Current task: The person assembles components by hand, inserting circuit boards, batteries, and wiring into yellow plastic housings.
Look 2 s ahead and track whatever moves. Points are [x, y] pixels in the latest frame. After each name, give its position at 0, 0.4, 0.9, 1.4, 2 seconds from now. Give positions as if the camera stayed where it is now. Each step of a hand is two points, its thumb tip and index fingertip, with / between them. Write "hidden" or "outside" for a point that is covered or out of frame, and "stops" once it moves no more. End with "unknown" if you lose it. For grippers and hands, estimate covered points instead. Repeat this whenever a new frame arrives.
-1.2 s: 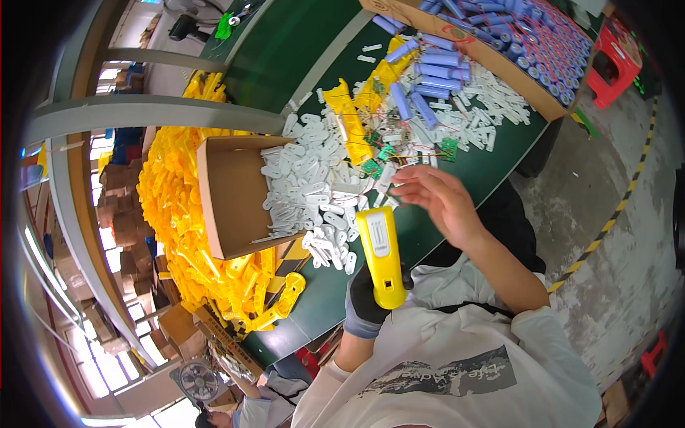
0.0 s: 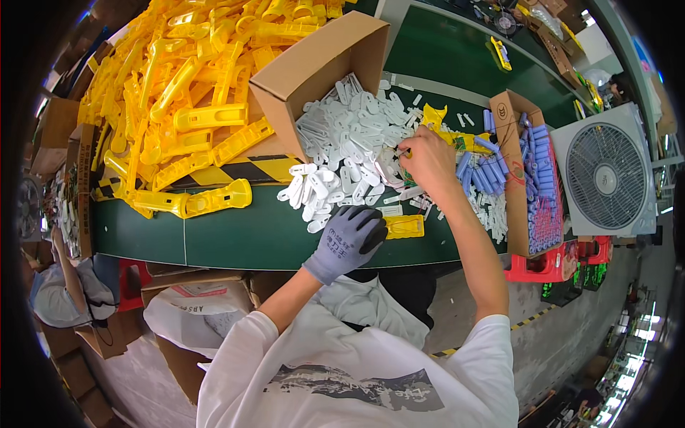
yellow plastic housing: [396, 226] [420, 227] [426, 217] [423, 211] [395, 221]
left hand: [379, 240]/[383, 221] [408, 227]/[401, 216] [414, 219]/[411, 204] [400, 192]/[398, 181] [372, 243]/[373, 225]
right hand: [409, 158]/[409, 150] [440, 138]/[446, 134] [191, 282]/[177, 255] [281, 280]/[269, 249] [362, 276]/[359, 255]

